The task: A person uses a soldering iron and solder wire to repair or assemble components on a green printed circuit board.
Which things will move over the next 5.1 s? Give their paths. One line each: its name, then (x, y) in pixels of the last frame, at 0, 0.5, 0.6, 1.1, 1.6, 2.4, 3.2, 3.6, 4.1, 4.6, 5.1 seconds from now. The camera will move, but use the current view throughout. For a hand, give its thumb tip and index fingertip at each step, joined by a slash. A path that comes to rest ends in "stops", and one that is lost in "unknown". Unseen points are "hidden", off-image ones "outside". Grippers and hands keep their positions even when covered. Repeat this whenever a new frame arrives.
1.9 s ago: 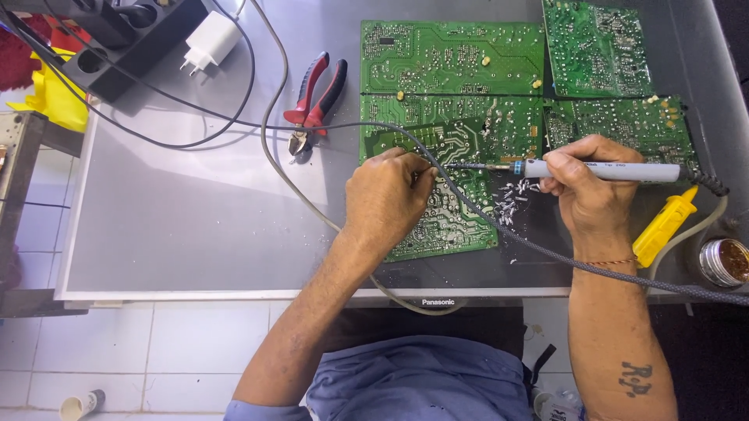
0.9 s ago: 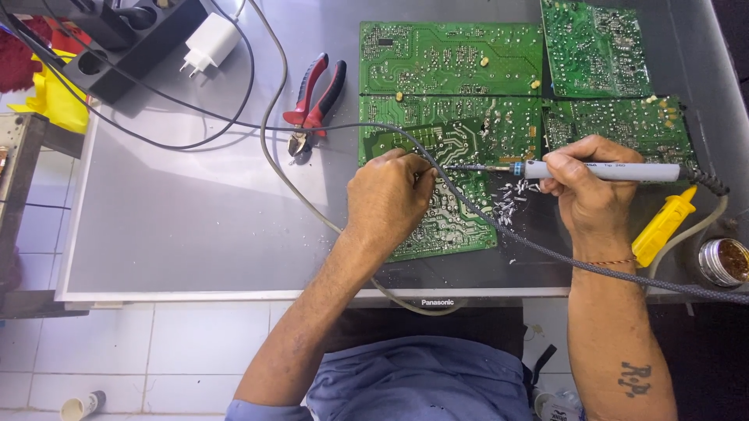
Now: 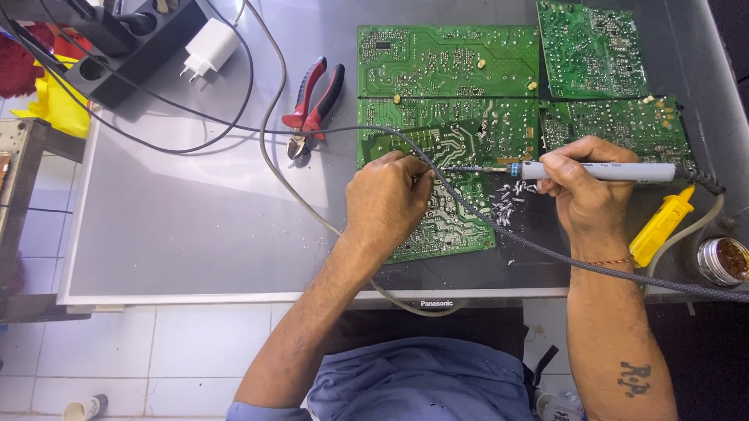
grey soldering iron: (572, 171) (571, 171) (571, 171) (571, 170) (575, 170) (577, 219) (567, 200) (561, 199) stops
left hand: (430, 174)/(428, 177) (429, 174)/(427, 175) (431, 175)/(427, 176) (432, 174)/(426, 176) (425, 188)/(425, 190) (422, 225)/(422, 233) (424, 183)/(420, 178) (428, 183)/(426, 181) (419, 188)/(422, 182) stops
right hand: (549, 156)/(549, 161) (549, 156)/(548, 162) (548, 155)/(548, 160) (550, 155)/(549, 161) (552, 155)/(552, 160) (566, 202)/(562, 210) (549, 182)/(550, 191) (548, 181)/(549, 192) (543, 178)/(545, 185) stops

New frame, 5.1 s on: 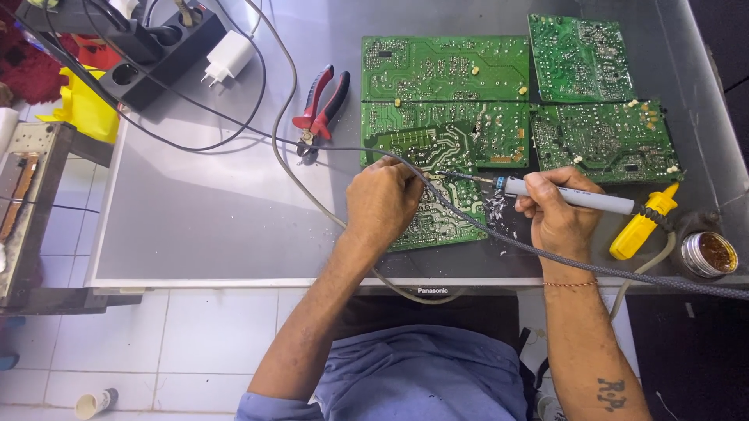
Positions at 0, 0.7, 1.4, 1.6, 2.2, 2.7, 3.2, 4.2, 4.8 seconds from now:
blue and yellow solder wire spool: hidden hidden hidden hidden hidden hidden hidden (335, 255) (307, 320)
left hand: (418, 181)/(421, 177) (419, 182)/(422, 178) (418, 182)/(423, 176) (418, 182)/(423, 176) (418, 184)/(424, 176) (419, 184)/(422, 178) (419, 183)/(424, 178) (347, 218)/(351, 219) (312, 278)/(317, 274)

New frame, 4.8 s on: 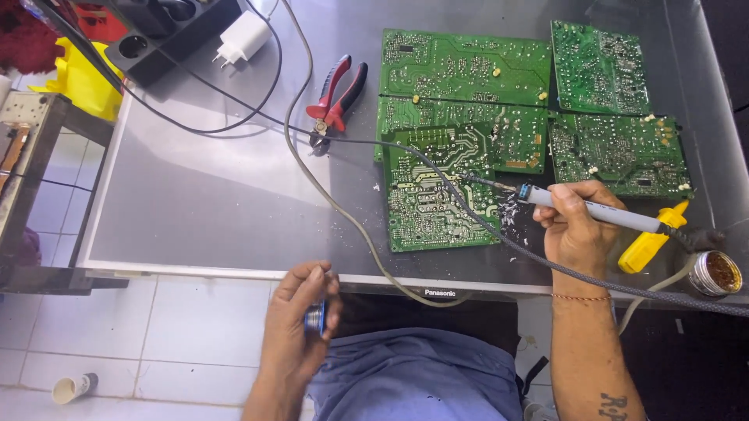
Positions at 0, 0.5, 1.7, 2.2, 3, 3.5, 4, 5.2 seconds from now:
grey soldering iron: (566, 203) (570, 204) (591, 203) (575, 203) (562, 214) (578, 209) (544, 219) (551, 216)
blue and yellow solder wire spool: (315, 317) (342, 235) (459, 268) (404, 263) (386, 245) (351, 246) (327, 226) (321, 216)
left hand: (322, 273)/(327, 270) (376, 230)/(376, 231) (499, 284)/(488, 246) (425, 249)/(419, 251) (434, 259)/(414, 234) (373, 258)/(359, 228) (342, 218)/(339, 210) (428, 200)/(428, 205)
right hand: (557, 188)/(555, 195) (565, 189)/(561, 195) (559, 218)/(592, 192) (545, 228)/(577, 201) (531, 231)/(562, 208) (545, 228)/(581, 205) (502, 226)/(535, 209) (543, 227)/(551, 191)

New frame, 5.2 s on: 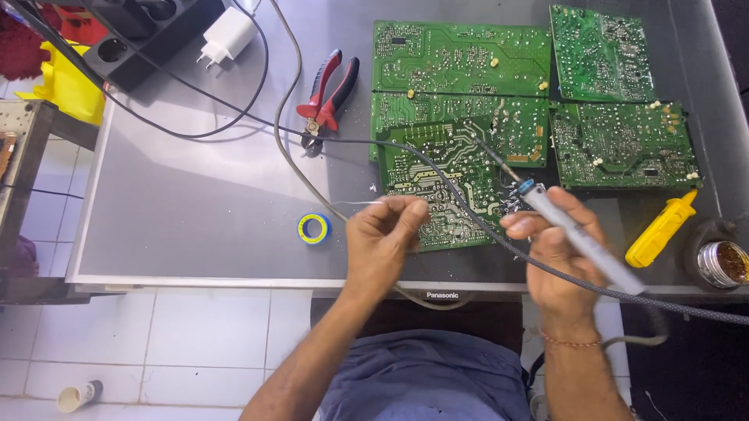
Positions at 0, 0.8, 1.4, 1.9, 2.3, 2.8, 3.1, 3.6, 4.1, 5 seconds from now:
left hand: (427, 203)/(426, 207) (415, 179)/(418, 180) stops
right hand: (548, 227)/(555, 189) (566, 206)/(561, 211) (554, 204)/(552, 203) (549, 208)/(549, 204) (548, 212)/(550, 208) (551, 212)/(553, 209) (548, 212)/(549, 208) (548, 211)/(549, 208) (552, 212)/(550, 209) (544, 212)/(543, 206)

